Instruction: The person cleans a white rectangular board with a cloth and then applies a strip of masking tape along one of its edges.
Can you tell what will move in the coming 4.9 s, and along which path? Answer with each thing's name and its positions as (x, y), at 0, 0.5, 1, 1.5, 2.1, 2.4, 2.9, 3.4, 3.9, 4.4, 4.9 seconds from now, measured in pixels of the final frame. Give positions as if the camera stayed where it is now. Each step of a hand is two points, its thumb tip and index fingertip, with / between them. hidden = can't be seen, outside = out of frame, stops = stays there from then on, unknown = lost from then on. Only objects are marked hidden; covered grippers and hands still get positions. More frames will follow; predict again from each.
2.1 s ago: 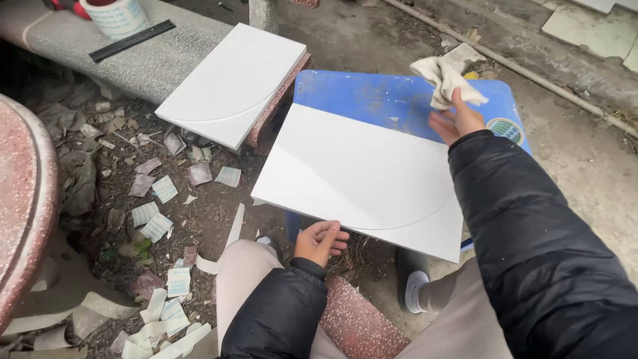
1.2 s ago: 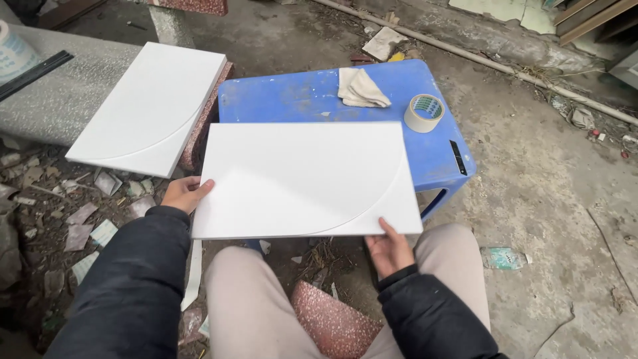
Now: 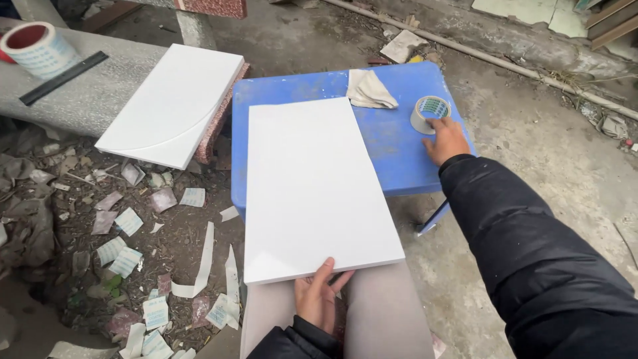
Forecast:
white rectangular board: (313, 182) (306, 171) (305, 165) stops
masking tape roll: (430, 114) (425, 105) (409, 203) (353, 250) (331, 256) (335, 257) (316, 259) (310, 244) (336, 257) (325, 263) (332, 260)
left hand: (330, 261)/(312, 241) (320, 253)/(312, 241) (353, 275)/(351, 268) (334, 262)/(318, 237) (336, 263)/(334, 252) (326, 253)/(328, 254) (286, 241)/(292, 240) (277, 231)/(278, 228) (305, 233)/(309, 232) (304, 239)/(306, 239) (314, 238)/(302, 238)
right hand: (424, 140)/(428, 120) (421, 120)/(423, 110) (409, 216)/(419, 184) (342, 270)/(348, 249) (329, 278)/(332, 274) (328, 277)/(328, 269) (317, 289)/(319, 263) unknown

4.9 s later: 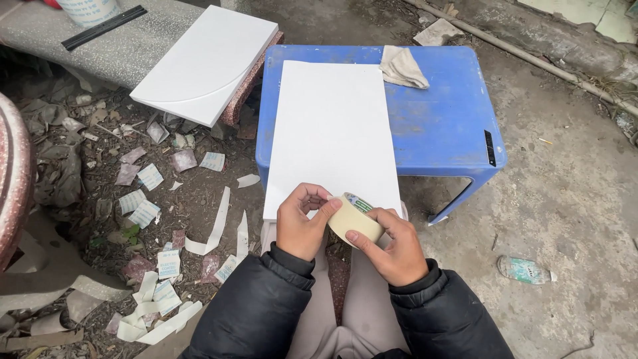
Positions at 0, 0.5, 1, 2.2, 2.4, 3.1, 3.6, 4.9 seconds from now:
masking tape roll: (356, 219) (357, 215) (375, 214) (411, 215) (405, 217) (422, 194) (456, 160) (536, 132)
strip of masking tape: hidden hidden (344, 208) (316, 212) (308, 216) (308, 195) (313, 165) (437, 222)
left hand: (339, 199)/(326, 198) (341, 200)/(318, 180) (332, 196)/(330, 201) (240, 197)/(235, 194) (230, 201)/(225, 200) (216, 175)/(211, 174) (221, 160)/(185, 132) (495, 147)/(494, 136)
right hand: (351, 233)/(362, 228) (348, 225)/(361, 221) (359, 214)/(375, 215) (394, 205)/(417, 216) (390, 207)/(408, 220) (403, 190)/(427, 201) (439, 170)/(448, 179) (509, 137)/(523, 160)

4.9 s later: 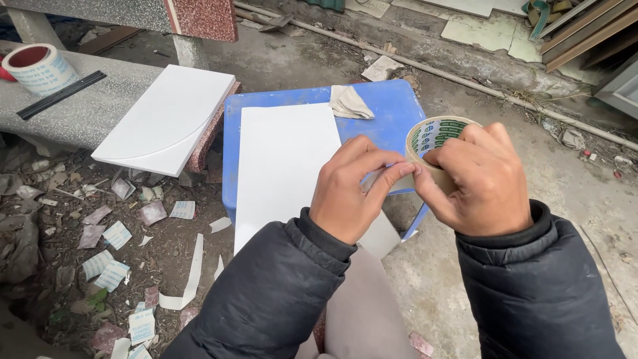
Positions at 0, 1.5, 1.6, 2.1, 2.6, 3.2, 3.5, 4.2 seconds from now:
masking tape roll: (442, 150) (431, 167) (430, 166) (422, 160) (420, 143) (390, 165) stops
strip of masking tape: (380, 235) hidden hidden (381, 177) (290, 223) (291, 289) (291, 310) (304, 262)
left hand: (409, 166)/(408, 158) (407, 164)/(407, 166) (406, 165)/(409, 160) (381, 162)/(387, 157) (294, 153)/(293, 138) (348, 227)/(360, 178) (341, 250)/(346, 208) (238, 273)/(241, 260)
right hand: (422, 156)/(437, 173) (431, 160)/(430, 173) (430, 158)/(431, 169) (415, 162)/(424, 163) (412, 149)/(419, 146) (361, 237)/(363, 192) (346, 250)/(355, 213) (375, 242)/(378, 237)

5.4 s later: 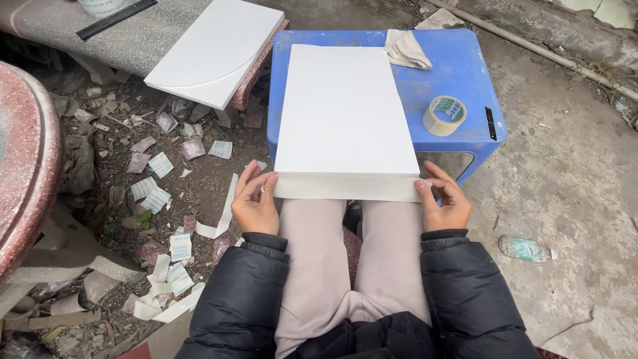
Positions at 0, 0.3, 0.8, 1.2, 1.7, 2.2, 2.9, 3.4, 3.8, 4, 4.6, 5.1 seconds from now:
strip of masking tape: (346, 187) (354, 190) (352, 197) stops
left hand: (275, 175)/(273, 172) (277, 175)/(276, 173) (276, 192)/(272, 186) stops
right hand: (419, 178)/(422, 180) (430, 182)/(432, 183) (429, 191)/(434, 190) (430, 190)/(437, 188) (438, 189)/(441, 190) stops

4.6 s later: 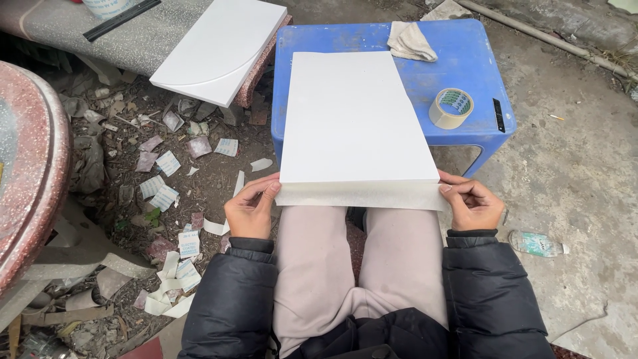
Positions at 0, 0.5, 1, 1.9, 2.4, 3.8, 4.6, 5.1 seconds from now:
left hand: (281, 182)/(279, 181) (281, 182)/(279, 180) (281, 182)/(278, 181) (282, 183)/(279, 180) (283, 184)/(278, 177) (325, 186)/(327, 184) (337, 184)/(338, 182) (357, 181)/(357, 182)

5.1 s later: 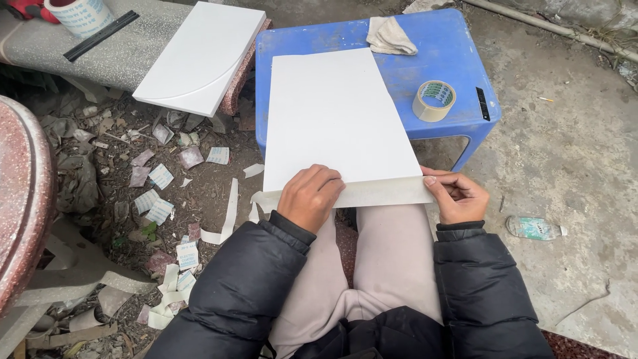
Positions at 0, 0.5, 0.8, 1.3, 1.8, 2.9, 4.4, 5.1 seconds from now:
left hand: (340, 184)/(340, 185) (348, 185)/(348, 186) (316, 187)/(315, 188) (316, 188)/(316, 188) (308, 189)/(306, 189) (285, 192)/(272, 178) (255, 196)/(248, 189) (248, 196)/(248, 199)
right hand: (427, 177)/(431, 178) (427, 178)/(431, 180) (428, 179)/(432, 181) (428, 184)/(432, 186) (427, 191)/(431, 192) (431, 180)/(432, 184) (430, 173)/(431, 175) (434, 173)/(437, 180)

